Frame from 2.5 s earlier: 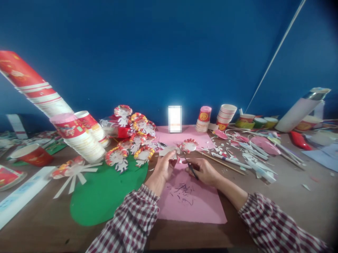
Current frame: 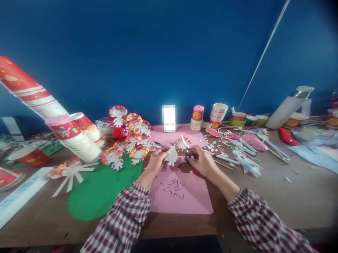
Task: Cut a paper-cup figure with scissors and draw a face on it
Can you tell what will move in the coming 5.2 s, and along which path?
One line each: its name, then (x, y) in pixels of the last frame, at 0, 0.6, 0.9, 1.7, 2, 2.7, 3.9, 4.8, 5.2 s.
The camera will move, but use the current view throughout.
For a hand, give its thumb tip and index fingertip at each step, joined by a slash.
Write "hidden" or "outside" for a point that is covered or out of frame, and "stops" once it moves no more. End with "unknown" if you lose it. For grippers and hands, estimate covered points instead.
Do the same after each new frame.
black-handled scissors: (188, 149) (186, 151) (187, 150) (188, 148) (187, 149) (190, 147) (191, 149) (185, 160) (181, 166)
white paper-cup cutout figure: (172, 155) (178, 155) (178, 156) (177, 157) (177, 157) (172, 159) (179, 149) (164, 143) (159, 141)
left hand: (170, 153)/(169, 148) (175, 159)/(176, 150) (175, 159)/(177, 151) (174, 156)/(173, 152) (174, 157)/(174, 150) (171, 153)/(171, 149) (170, 149)/(173, 146) (164, 147)/(161, 148) (161, 146)/(159, 147)
right hand: (188, 157)/(189, 150) (183, 156)/(184, 149) (183, 155)/(185, 148) (184, 154)/(186, 148) (184, 158)/(184, 148) (185, 153)/(186, 146) (186, 156)/(185, 144) (178, 165)/(180, 158) (175, 173)/(176, 169)

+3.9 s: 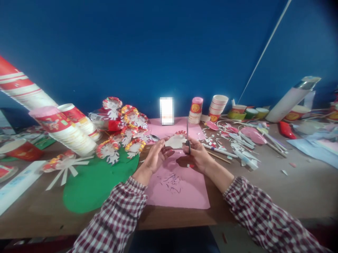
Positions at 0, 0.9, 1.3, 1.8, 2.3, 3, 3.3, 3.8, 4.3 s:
black-handled scissors: (189, 142) (182, 153) (178, 160) (179, 157) (179, 154) stops
white paper-cup cutout figure: (176, 142) (160, 136) (155, 133) (166, 139) stops
left hand: (167, 142)/(170, 139) (160, 140)/(158, 141) (158, 139)/(156, 140) (167, 144)/(165, 144) (169, 145)/(167, 146) stops
right hand: (183, 149)/(182, 137) (175, 158)/(177, 151) (171, 166)/(173, 163) (172, 162)/(173, 158) (174, 160)/(173, 157) stops

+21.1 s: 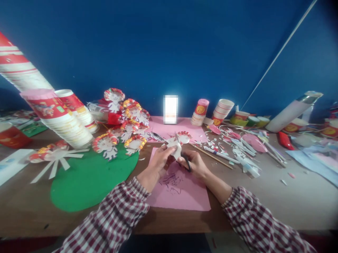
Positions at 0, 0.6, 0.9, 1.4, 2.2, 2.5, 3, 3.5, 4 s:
black-handled scissors: (182, 153) (182, 152) (182, 152) (182, 152) (182, 152) (183, 150) (183, 150) (193, 142) (190, 146)
white paper-cup cutout figure: (175, 147) (175, 147) (174, 147) (175, 147) (175, 147) (171, 146) (168, 143) (176, 145) (177, 150)
left hand: (178, 147)/(177, 147) (178, 147)/(177, 147) (178, 148)/(177, 147) (179, 148)/(177, 148) (178, 147)/(176, 148) (175, 145)/(173, 146) (171, 143)/(169, 141) (174, 146)/(171, 142) (177, 148)/(176, 149)
right hand: (177, 160)/(180, 162) (177, 159)/(180, 162) (177, 159)/(180, 162) (177, 159)/(182, 163) (177, 158)/(182, 163) (179, 156)/(179, 156) (178, 158)/(179, 154) (186, 147)/(185, 143) (183, 153)/(182, 146)

